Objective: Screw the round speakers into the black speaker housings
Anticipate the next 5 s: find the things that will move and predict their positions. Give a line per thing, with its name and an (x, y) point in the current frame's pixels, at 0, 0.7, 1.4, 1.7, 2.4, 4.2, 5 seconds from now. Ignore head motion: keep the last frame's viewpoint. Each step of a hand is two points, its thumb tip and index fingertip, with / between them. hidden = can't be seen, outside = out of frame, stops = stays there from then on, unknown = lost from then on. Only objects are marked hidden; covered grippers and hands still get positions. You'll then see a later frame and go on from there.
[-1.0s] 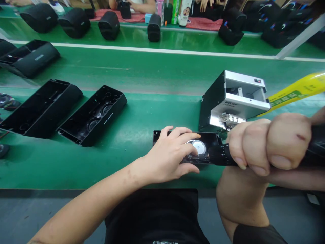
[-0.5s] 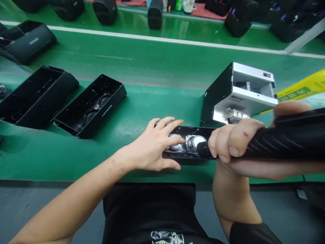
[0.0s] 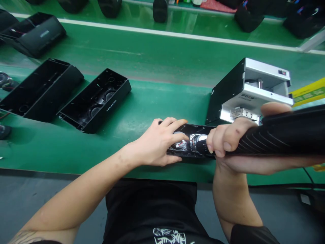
black electric screwdriver: (264, 138) (254, 137) (262, 151) (307, 143) hidden (294, 146) hidden
left hand: (179, 158)/(186, 140) (179, 158)/(186, 140) (180, 159)/(186, 143) (178, 158)/(187, 143) (175, 152)/(188, 142) (179, 137)/(186, 135) (181, 132)/(187, 132)
right hand: (317, 163)/(280, 108) (296, 159)/(252, 108) (320, 183)/(237, 134) outside/(261, 116) unknown

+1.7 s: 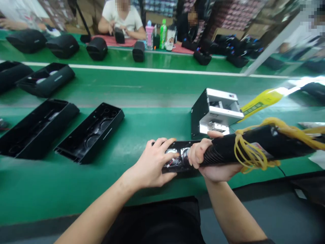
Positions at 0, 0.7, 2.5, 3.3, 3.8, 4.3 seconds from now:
black electric screwdriver: (239, 148) (310, 93) (225, 152) hidden hidden (208, 151)
left hand: (173, 173)/(179, 157) (170, 168)/(179, 157) (171, 153)/(177, 151) (172, 149)/(177, 148) (164, 166)/(165, 158) (168, 170)/(170, 156)
right hand: (265, 162)/(214, 134) outside/(278, 87) (250, 160)/(236, 117) unknown

